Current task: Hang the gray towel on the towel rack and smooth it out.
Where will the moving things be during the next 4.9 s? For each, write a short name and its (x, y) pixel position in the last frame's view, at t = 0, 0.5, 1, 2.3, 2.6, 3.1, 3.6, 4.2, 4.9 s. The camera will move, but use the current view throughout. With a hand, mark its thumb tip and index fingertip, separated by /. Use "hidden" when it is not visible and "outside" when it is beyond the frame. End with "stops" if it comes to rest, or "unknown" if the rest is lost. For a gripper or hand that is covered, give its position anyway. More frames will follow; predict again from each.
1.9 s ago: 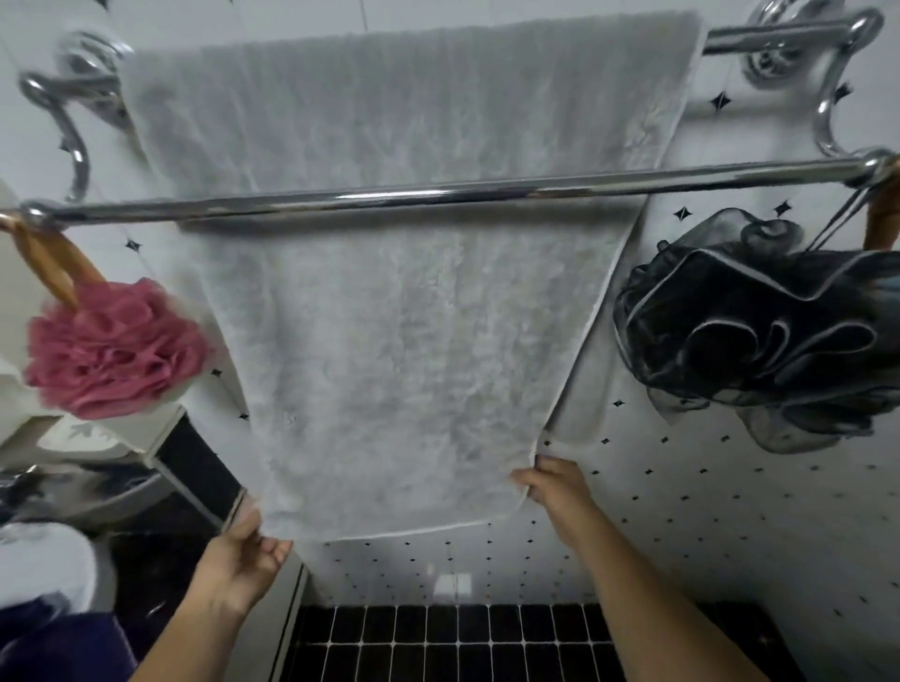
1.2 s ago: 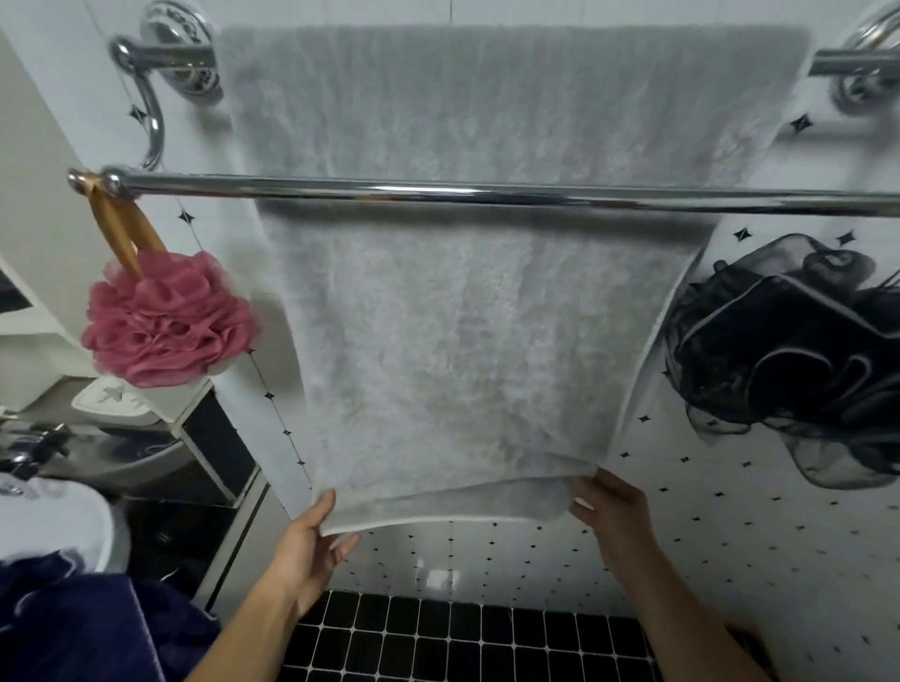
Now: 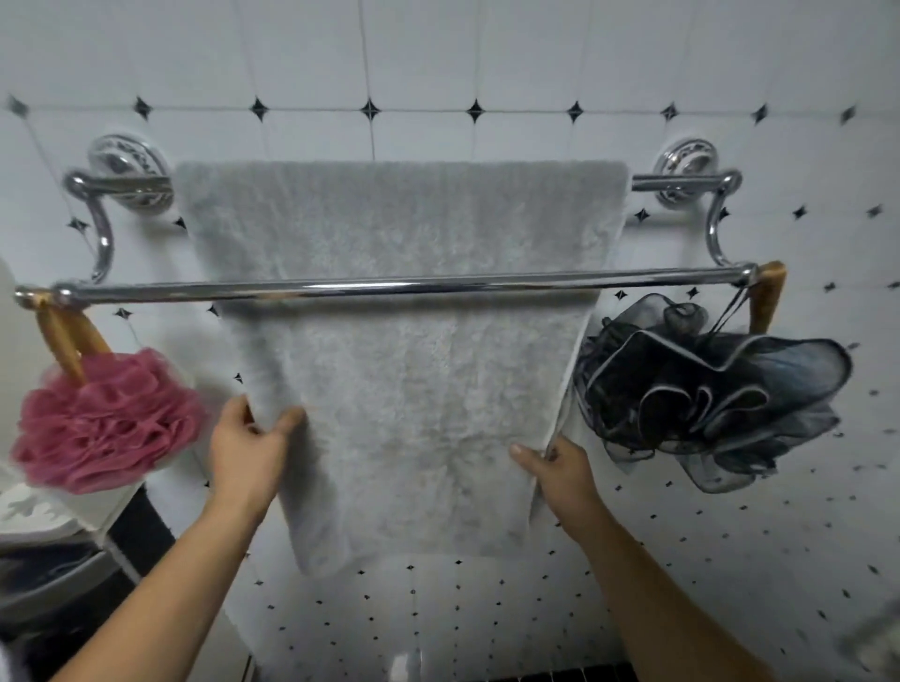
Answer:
gray towel: (408, 352) (418, 364) (407, 366) (439, 346) (422, 356) (446, 359) (432, 368) (436, 355) (411, 365)
left hand: (298, 406)/(276, 399) (587, 206)/(618, 191) (602, 240)/(618, 239) (617, 121)/(611, 105) (615, 143)/(574, 176) (583, 142)/(529, 194) (558, 167)/(542, 181) (540, 146)/(494, 163) (427, 168)/(422, 178)
right hand: (511, 448)/(514, 428) (523, 524)/(534, 524) (499, 535)/(509, 518) (546, 511)/(550, 525) (543, 524)/(559, 536) unknown

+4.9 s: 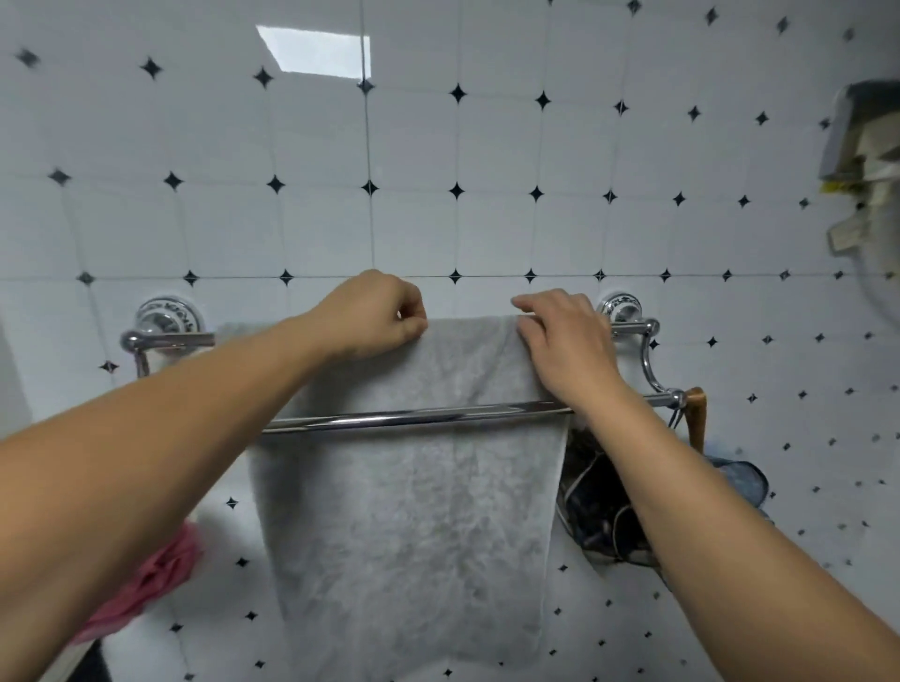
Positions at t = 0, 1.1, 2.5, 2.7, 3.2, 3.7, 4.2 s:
gray towel: (405, 485) (402, 463) (407, 444) (408, 447) (380, 470) (387, 460) hidden
left hand: (421, 322)/(417, 329) (283, 420)/(291, 404) (313, 641)/(296, 616) (322, 633)/(314, 633) (283, 653)/(262, 668) (284, 654)/(271, 660) outside
right hand: (523, 316)/(515, 302) (496, 442)/(488, 431) (507, 590)/(528, 584) (517, 601)/(539, 613) outside (483, 610)/(478, 606) outside

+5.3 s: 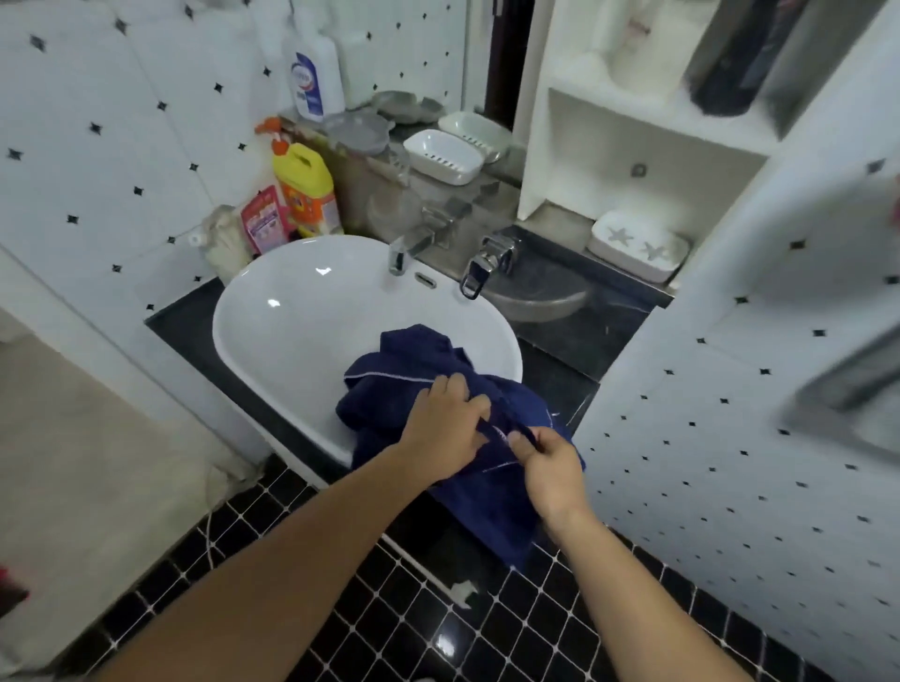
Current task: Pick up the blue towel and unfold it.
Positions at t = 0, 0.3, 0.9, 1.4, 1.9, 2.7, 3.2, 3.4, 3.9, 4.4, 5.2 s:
dark blue towel: (450, 433) (601, 503) outside hidden hidden hidden outside outside hidden hidden hidden
left hand: (484, 427)/(480, 410) (703, 427)/(685, 424) outside unknown
right hand: (511, 435)/(506, 446) (746, 430)/(722, 435) outside unknown

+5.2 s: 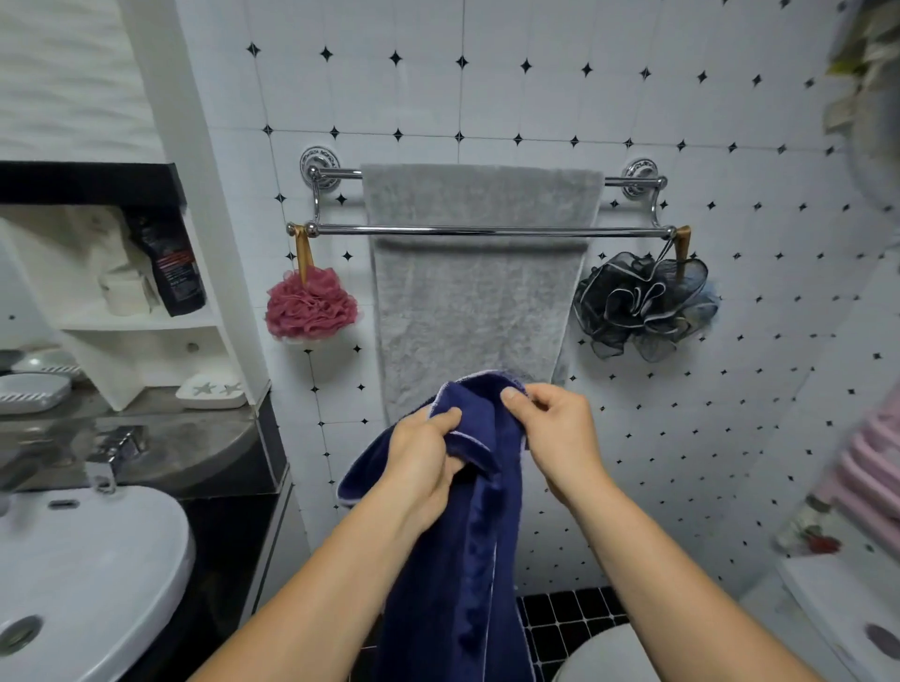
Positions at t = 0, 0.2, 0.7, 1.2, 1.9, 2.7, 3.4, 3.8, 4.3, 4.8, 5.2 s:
dark blue towel: (457, 541) (460, 561) (464, 551) (481, 572) (455, 544) (422, 559) (451, 531) (483, 512) (432, 481) (409, 493) (400, 487)
left hand: (456, 416)/(471, 414) (449, 407)/(483, 416) (434, 394)/(480, 423) (416, 400)/(495, 424) (475, 425)/(477, 424) (449, 431)/(445, 425) (440, 505)/(435, 489) (351, 471)/(340, 473) (370, 387)/(348, 389) (366, 385)/(287, 394) (297, 346)/(268, 357)
right hand: (505, 392)/(509, 417) (463, 407)/(455, 414) (440, 447)/(439, 438) (452, 461)/(452, 449) (524, 426)/(520, 410) (472, 438)/(472, 432) (478, 386)/(477, 383) (570, 368)/(570, 365) (570, 396)/(574, 397) (562, 387)/(569, 389) (528, 422)/(534, 419)

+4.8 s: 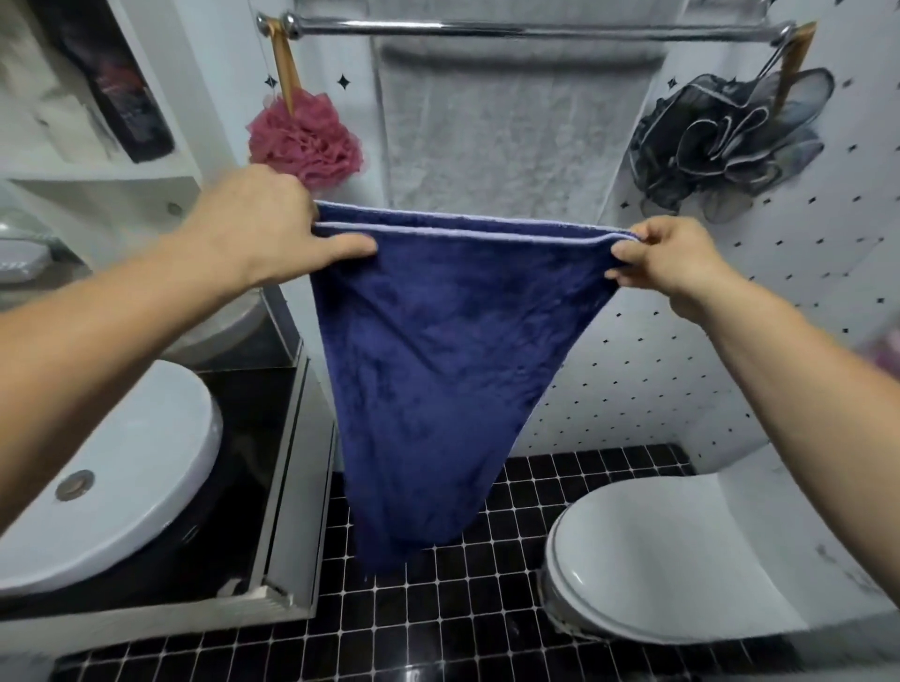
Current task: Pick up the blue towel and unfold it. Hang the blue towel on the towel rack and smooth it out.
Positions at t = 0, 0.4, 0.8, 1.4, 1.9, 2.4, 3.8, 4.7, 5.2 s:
dark blue towel: (436, 366) (425, 360) (425, 352) (430, 389) (438, 402) (436, 393) (438, 380) (452, 280) (512, 183)
left hand: (382, 240)/(285, 250) (291, 189)/(257, 206) (268, 195)/(241, 196) (306, 316)/(313, 292) (317, 309)/(315, 280) (339, 288)/(316, 275) (276, 245)/(263, 213) (304, 83)/(289, 94) (376, 73)/(375, 69)
right hand: (616, 249)/(627, 249) (572, 290)/(580, 286) (565, 278)/(571, 277) (556, 323)/(564, 315) (559, 359)/(560, 348) (573, 344)/(586, 332) (612, 223)/(612, 220) (636, 198)/(636, 189) (640, 76)/(654, 92)

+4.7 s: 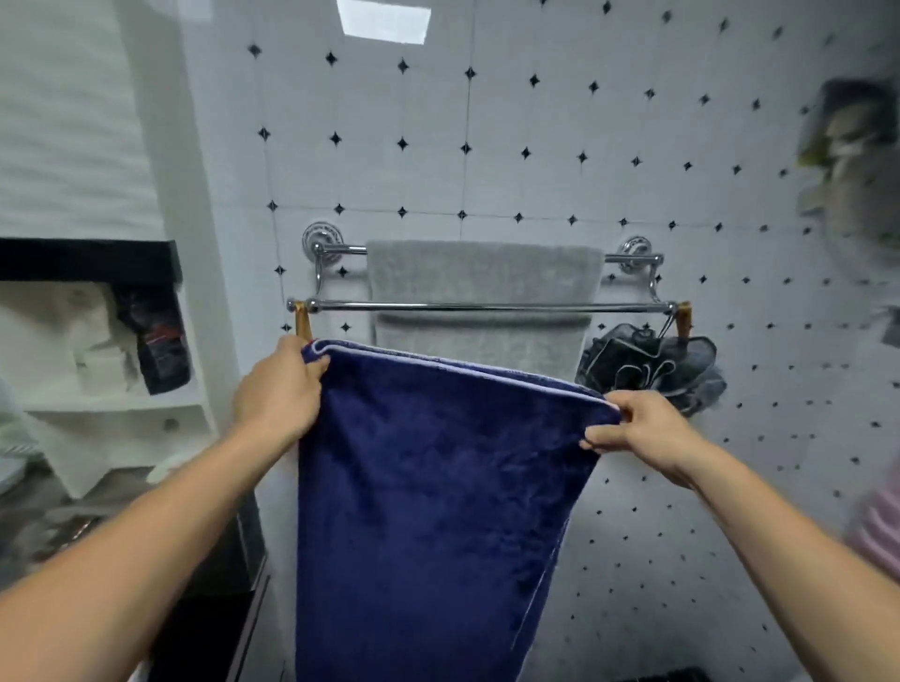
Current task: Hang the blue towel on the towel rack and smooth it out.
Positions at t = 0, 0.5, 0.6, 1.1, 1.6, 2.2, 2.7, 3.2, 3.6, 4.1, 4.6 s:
dark blue towel: (433, 513) (476, 418) (481, 401) (494, 375) (486, 392) (485, 407) (484, 423) (485, 428) (502, 444) (521, 487) (485, 420)
left hand: (318, 353)/(304, 360) (374, 334)/(373, 333) (378, 325)/(378, 329) (386, 297)/(387, 287) (404, 298)/(394, 295) (399, 296)/(387, 319) (394, 391)/(390, 397) (365, 461)/(370, 484) (364, 569)/(375, 587) outside (366, 525)/(347, 515)
right hand: (587, 435)/(585, 427) (574, 333)/(587, 338) (575, 324)/(578, 326) (601, 306)/(589, 295) (577, 296)/(582, 300) (587, 292)/(591, 315) (588, 374)/(596, 403) (609, 449)/(617, 485) (647, 542)/(661, 590) (682, 625)/outside (630, 479)/(623, 508)

